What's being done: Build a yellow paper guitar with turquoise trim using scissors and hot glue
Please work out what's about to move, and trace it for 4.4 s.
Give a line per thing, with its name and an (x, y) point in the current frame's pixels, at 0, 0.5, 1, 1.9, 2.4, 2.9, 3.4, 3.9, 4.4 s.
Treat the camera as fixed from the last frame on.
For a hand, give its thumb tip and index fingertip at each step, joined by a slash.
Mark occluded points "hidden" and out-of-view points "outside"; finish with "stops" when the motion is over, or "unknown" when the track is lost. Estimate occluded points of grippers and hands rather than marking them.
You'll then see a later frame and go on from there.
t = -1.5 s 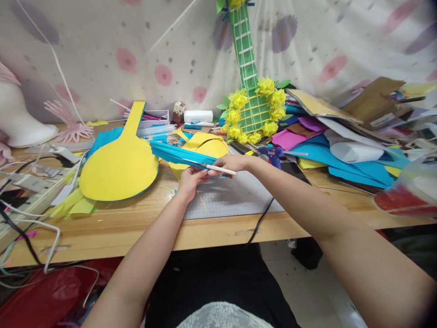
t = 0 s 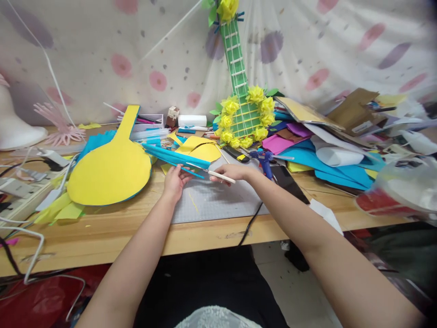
turquoise paper sheet: (176, 159) (185, 153) (194, 165) (184, 177) (188, 175) (185, 182) (190, 161) (190, 168) (191, 171)
white-handled scissors: (212, 173) (227, 168) (229, 167) (228, 168) (226, 167) (225, 161) (223, 154) (204, 172) (217, 171)
left hand: (182, 163)/(182, 166) (174, 145)/(173, 152) (177, 157)/(177, 158) (178, 155)/(178, 157) (180, 153)/(180, 153) (183, 152)/(185, 150) (179, 148)/(178, 146) (181, 159)/(180, 161) (184, 164)/(179, 167)
right hand: (209, 182)/(218, 184) (221, 172)/(225, 177) (223, 168)/(228, 177) (222, 170)/(228, 178) (220, 172)/(226, 179) unknown

